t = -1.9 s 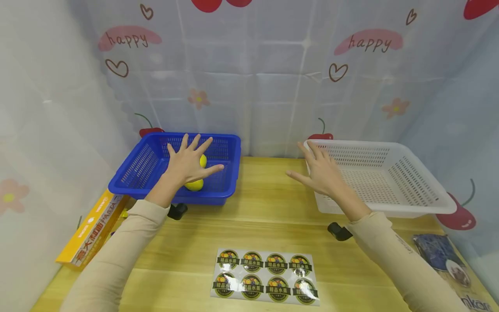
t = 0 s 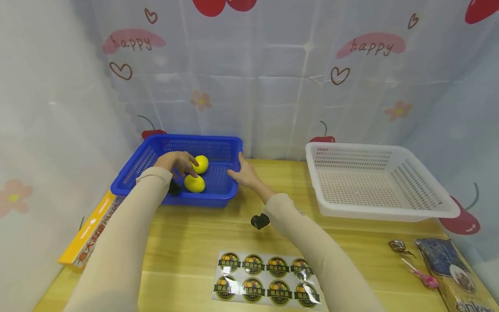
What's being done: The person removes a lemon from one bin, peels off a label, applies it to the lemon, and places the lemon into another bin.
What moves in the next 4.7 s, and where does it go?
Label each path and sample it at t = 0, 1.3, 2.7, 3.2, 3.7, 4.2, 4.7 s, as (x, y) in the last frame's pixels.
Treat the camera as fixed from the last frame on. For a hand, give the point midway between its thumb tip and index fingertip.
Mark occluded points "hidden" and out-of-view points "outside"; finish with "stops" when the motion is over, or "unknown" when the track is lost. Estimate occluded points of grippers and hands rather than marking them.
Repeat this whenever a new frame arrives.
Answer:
yellow lemon: (195, 183) (195, 185) (218, 172) (245, 183) (265, 204) (269, 215) (270, 218)
left hand: (201, 171) (196, 184) (220, 171) (248, 183) (269, 204) (273, 215) (273, 218)
right hand: (237, 161) (238, 161) (252, 180) (281, 218) (298, 245) (295, 262) (295, 265)

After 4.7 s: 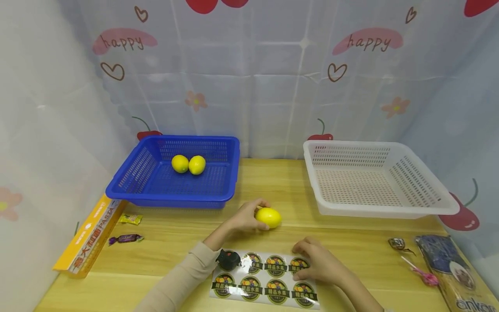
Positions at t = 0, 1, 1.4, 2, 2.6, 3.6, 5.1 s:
white sheet of round labels: (264, 278) (265, 272) (257, 265) (248, 259) (244, 258) (245, 257) (246, 271)
round dark fruit label: (299, 267) (299, 259) (292, 249) (281, 243) (276, 239) (276, 240) (290, 232)
round dark fruit label: (275, 265) (276, 260) (267, 252) (256, 248) (252, 247) (252, 247) (255, 258)
left hand: (272, 218) (272, 216) (277, 245) (266, 241) (269, 241) (272, 238) (271, 244)
right hand: (294, 266) (296, 262) (286, 249) (292, 231) (283, 234) (284, 237) (301, 235)

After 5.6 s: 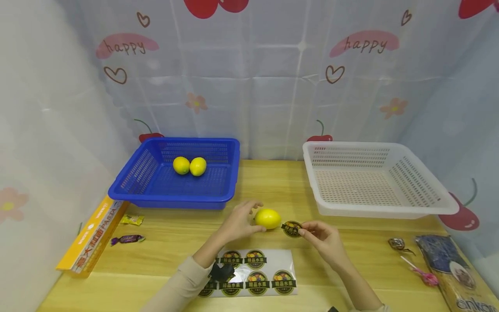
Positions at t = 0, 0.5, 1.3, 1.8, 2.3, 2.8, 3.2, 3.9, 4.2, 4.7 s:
yellow lemon: (267, 219) (267, 219) (268, 188) (270, 185) (271, 187) (270, 186) (271, 185) (272, 183) (273, 182) (278, 183)
round dark fruit label: (292, 228) (291, 223) (284, 194) (277, 186) (275, 189) (274, 190) (275, 189) stops
left hand: (267, 219) (271, 219) (274, 189) (276, 186) (277, 188) (278, 183) (276, 180) stops
right hand: (302, 231) (301, 226) (294, 196) (288, 187) (285, 188) (284, 188) (284, 188) (283, 185) (282, 181) (279, 177)

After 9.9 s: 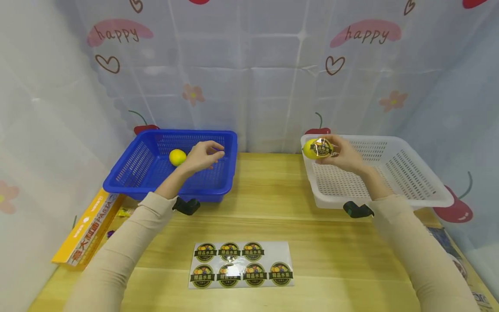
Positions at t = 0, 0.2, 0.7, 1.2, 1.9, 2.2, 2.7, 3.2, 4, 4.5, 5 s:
yellow lemon: (316, 149) (325, 141) (325, 146) (321, 151) (319, 156) (319, 158) stops
yellow lemon: (195, 160) (195, 160) (195, 160) (195, 160) (198, 160) (198, 160) (201, 158) (207, 148) (236, 149) (258, 192) (255, 206)
round dark fruit label: (321, 147) (330, 140) (329, 144) (323, 148) (319, 154) (318, 155) (322, 156) stops
left hand: (226, 152) (210, 150) (202, 153) (201, 148) (205, 155) (204, 158) (207, 157) (212, 146) (243, 148) (266, 192) (261, 207)
right hand: (319, 151) (328, 143) (328, 147) (326, 152) (321, 158) (323, 161) (328, 160) (338, 155) (334, 178) (307, 215) (285, 233)

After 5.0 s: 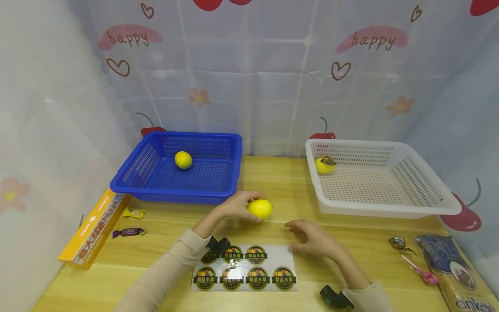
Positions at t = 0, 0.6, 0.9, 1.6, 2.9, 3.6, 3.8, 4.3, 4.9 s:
white sheet of round labels: (245, 268) (245, 268) (245, 268) (245, 267) (262, 219) (260, 225) (260, 226) (261, 229) (269, 256)
round dark fruit label: (256, 255) (256, 255) (256, 255) (257, 254) (279, 205) (277, 211) (278, 212) (278, 217) (287, 226)
left hand: (265, 210) (270, 215) (270, 214) (269, 209) (272, 209) (271, 212) (272, 211) (269, 213) (275, 238)
right hand: (289, 237) (285, 250) (286, 254) (289, 253) (288, 199) (288, 209) (288, 210) (289, 216) (299, 226)

